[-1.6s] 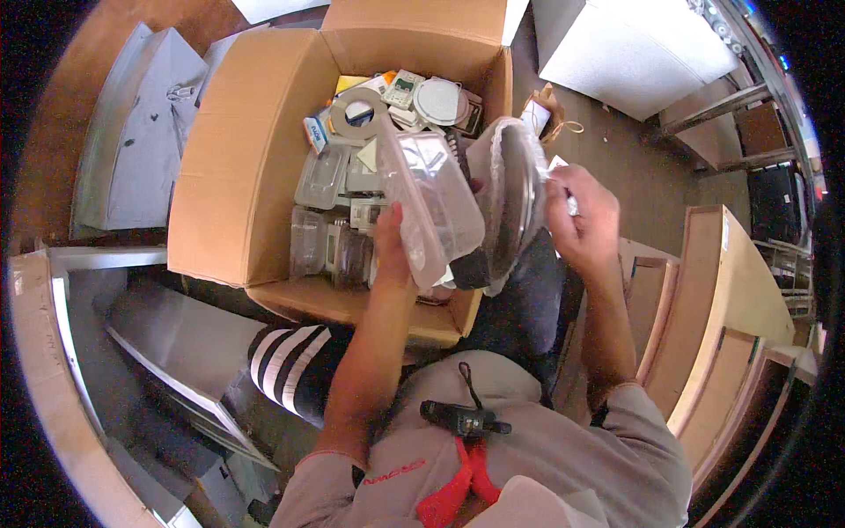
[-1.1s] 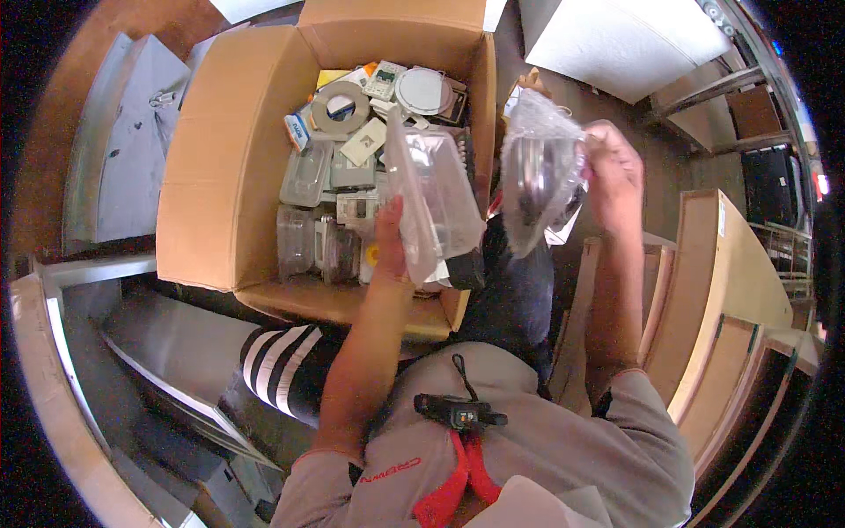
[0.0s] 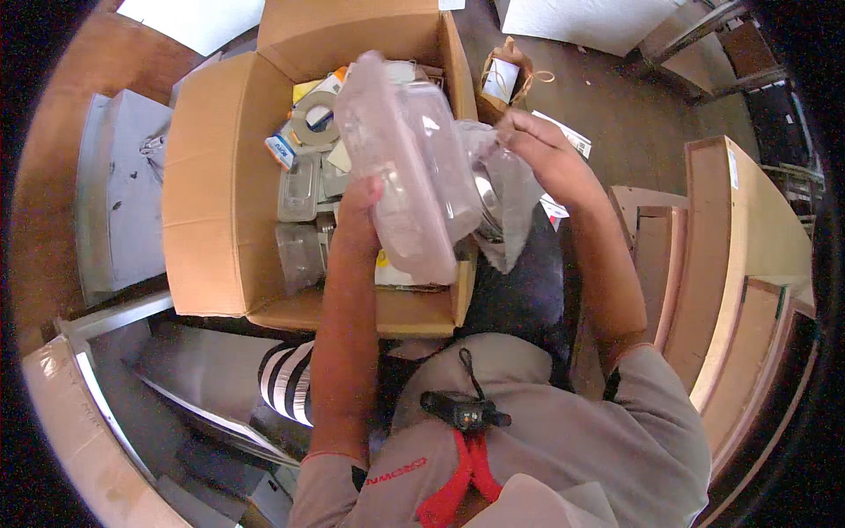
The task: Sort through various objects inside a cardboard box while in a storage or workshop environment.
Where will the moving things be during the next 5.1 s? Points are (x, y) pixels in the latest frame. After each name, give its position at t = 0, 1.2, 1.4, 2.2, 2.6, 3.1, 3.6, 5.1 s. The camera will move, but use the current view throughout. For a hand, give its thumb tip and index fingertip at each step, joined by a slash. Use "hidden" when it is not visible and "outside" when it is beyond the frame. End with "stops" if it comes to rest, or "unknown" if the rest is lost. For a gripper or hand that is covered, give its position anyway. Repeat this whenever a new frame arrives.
clear plastic container with black remote: (407, 169) (341, 100) (314, 114) (349, 117) (413, 114) (289, 111) (234, 128) (216, 172)
round stainless steel lid: (491, 201) (494, 128) (476, 110) (467, 130) (455, 101) (441, 70) (425, 101) (504, 145)
bubble wrap pouch: (502, 191) (477, 119) (462, 103) (464, 110) (519, 116) (462, 62) (423, 88) (357, 117)
white piece of paper: hidden (335, 190) (326, 195) hidden hidden (311, 204) hidden hidden
left hand: (376, 183)/(406, 149) (272, 89)/(314, 68) (262, 107)/(305, 79) (310, 114)/(344, 99) (388, 128)/(413, 113) (273, 128)/(312, 100) (219, 149)/(263, 110) (190, 190)/(221, 157)
right hand: (510, 137)/(501, 146) (583, 99)/(584, 96) (567, 94)/(571, 97) (470, 187)/(466, 152) (484, 154)/(484, 112) (476, 97)/(483, 62) (442, 128)/(448, 81) (546, 134)/(530, 130)

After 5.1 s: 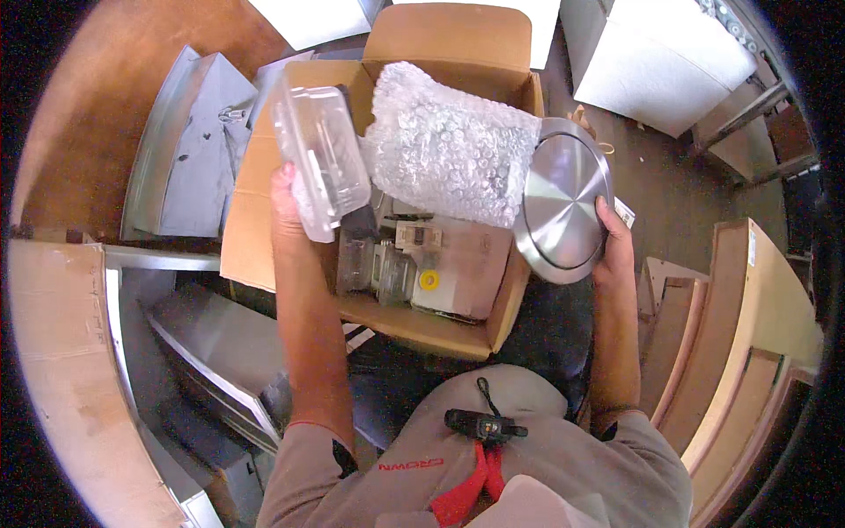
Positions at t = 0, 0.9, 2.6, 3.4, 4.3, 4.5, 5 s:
clear plastic container with black remote: (321, 156) (426, 156) (466, 258) stops
round stainless steel lid: (564, 201) (578, 219) (575, 191) (475, 212) (510, 174) (520, 162) (600, 165)
bubble wrap pouch: (449, 148) (479, 169) (430, 185) (430, 185) (430, 185) (430, 185) (463, 173)
white piece of paper: hidden hidden (257, 258) (280, 230) (769, 319) stops
left hand: (280, 166)/(315, 147) (421, 156)/(425, 156) (252, 257)/(241, 245) (266, 248)/(256, 226) (623, 217)/(623, 210) (407, 151)/(405, 156) (465, 191)/(451, 174)
right hand: (601, 198)/(587, 192) (607, 224)/(593, 220) (606, 203)/(598, 200) (499, 217)/(501, 218) (489, 211)/(494, 206) (565, 175)/(553, 168) (619, 185)/(609, 176)

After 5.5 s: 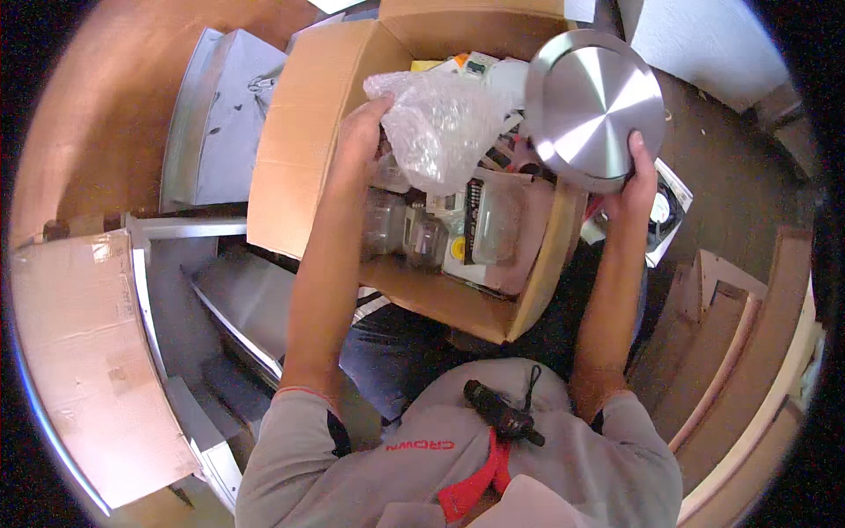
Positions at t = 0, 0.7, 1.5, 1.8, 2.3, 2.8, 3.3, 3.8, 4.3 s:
round stainless steel lid: (595, 112) (576, 112) (602, 124) (609, 134) (599, 126) (558, 120) (530, 139) (553, 133) (710, 139)
bubble wrap pouch: (440, 125) (404, 138) (444, 135) (435, 137) (452, 136) (488, 45) (493, 31) (619, 59) (619, 59)
left hand: (389, 97)/(402, 105) (369, 135)/(376, 123) (516, 143)/(494, 131) (494, 147)/(470, 132) (479, 143)/(476, 154) (484, 82)/(478, 81) (517, 79)/(515, 65) (501, 93)/(493, 81) (543, 134)/(536, 121)
right hand: (637, 136)/(628, 125) (618, 131)/(610, 119) (638, 146)/(635, 142) (643, 153)/(640, 149) (635, 143)/(627, 138) (580, 139)/(590, 131) (543, 150)/(552, 142) (584, 143)/(586, 137) (725, 162)/(717, 158)

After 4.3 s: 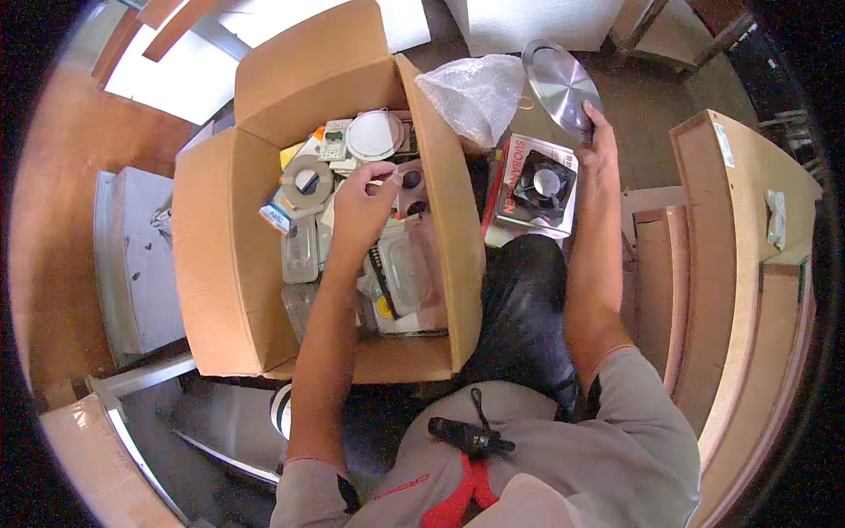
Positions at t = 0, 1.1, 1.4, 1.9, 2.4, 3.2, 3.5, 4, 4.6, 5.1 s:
round stainless steel lid: (564, 90) (442, 132) (451, 104) (494, 77) (420, 115) (417, 129) (412, 146) (430, 137) (419, 122) (407, 117)
bubble wrap pouch: (475, 96) (337, 73) (356, 137) (388, 116) (351, 141) (308, 85) (290, 128) (343, 84) (321, 77) (325, 84)
left hand: (397, 177)/(389, 167) (327, 87)/(314, 63) (357, 91)/(342, 95) (372, 107)/(367, 104) (330, 77)/(328, 78) (358, 94)/(363, 79) (372, 90)/(372, 75) (402, 105)/(408, 94) (403, 103)/(407, 94) (321, 121)/(317, 116)
right hand: (587, 102)/(578, 103) (491, 126)/(479, 113) (491, 115)/(496, 106) (508, 126)/(547, 102) (446, 143)/(468, 114) (437, 138)/(450, 123) (429, 144)/(433, 136) (457, 129)/(455, 127) (448, 125)/(447, 121) (453, 123)/(448, 117)

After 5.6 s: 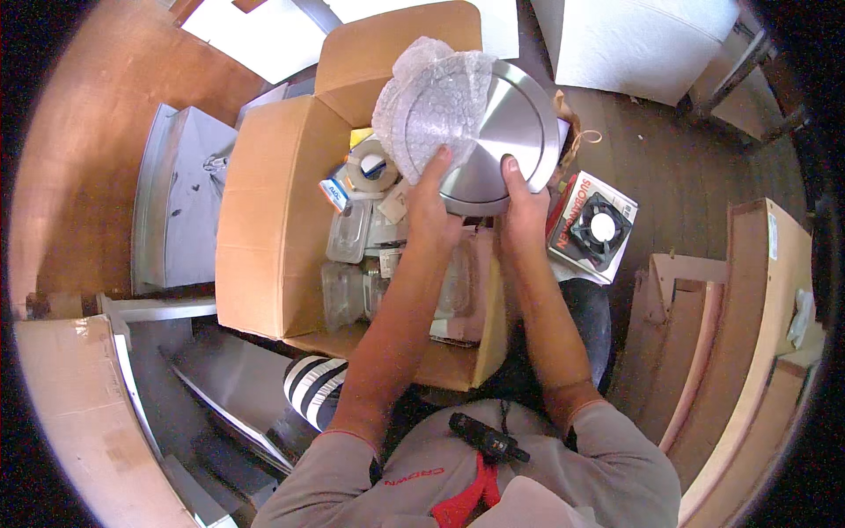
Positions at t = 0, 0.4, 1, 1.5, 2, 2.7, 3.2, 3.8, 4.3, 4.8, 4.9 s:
round stainless steel lid: (478, 136) (447, 180) (418, 196) (375, 195) (366, 151) (372, 168) (400, 171) (383, 156) (423, 145) (459, 216) (481, 211)
bubble wrap pouch: (429, 108) (408, 132) (379, 144) (351, 141) (349, 129) (368, 156) (382, 161) (389, 154) (427, 146) (459, 214) (482, 207)
left hand: (443, 150)/(443, 142) (391, 178)/(401, 169) (358, 193)/(372, 182) (319, 199)/(330, 189) (378, 203)/(360, 183) (362, 205)/(362, 184) (364, 205)/(375, 187) (383, 208)/(372, 188) (318, 204)/(363, 177) (430, 225)/(410, 203) (432, 233)/(416, 209)
right hand: (517, 160)/(513, 151) (498, 103)/(486, 92) (456, 118)/(446, 107) (448, 161)/(440, 160) (423, 155)/(414, 142) (420, 177)/(422, 160) (449, 110)/(448, 107) (438, 204)/(439, 182) (490, 147)/(494, 141) (502, 211)/(510, 193) (526, 210)/(535, 202)

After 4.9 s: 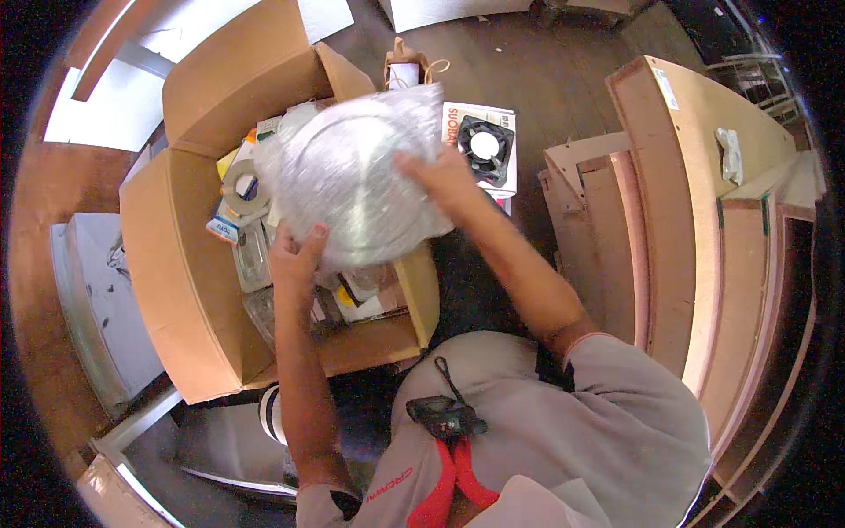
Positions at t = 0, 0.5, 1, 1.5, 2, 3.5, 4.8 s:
round stainless steel lid: (357, 182) (483, 141) stops
bubble wrap pouch: (357, 178) (487, 137) stops
roll of tape: (246, 187) (246, 187) (246, 187) (246, 187) (251, 187) (371, 275) (371, 275)
small clear lidded plastic container: (253, 257) (253, 257) (253, 257) (253, 257) (253, 257) (257, 254) (317, 297)
left hand: (316, 225)/(295, 209) (226, 245)/(221, 228) (235, 250)/(232, 238) (269, 257)/(261, 249) (241, 179)/(227, 163) (279, 254)/(252, 239) (328, 315)/(328, 281)
right hand: (397, 162)/(406, 151) (508, 138)/(523, 141) (504, 128)/(541, 109) (340, 113)/(344, 86) (351, 121)/(339, 97) (345, 113)/(340, 96) (350, 110)/(343, 94)

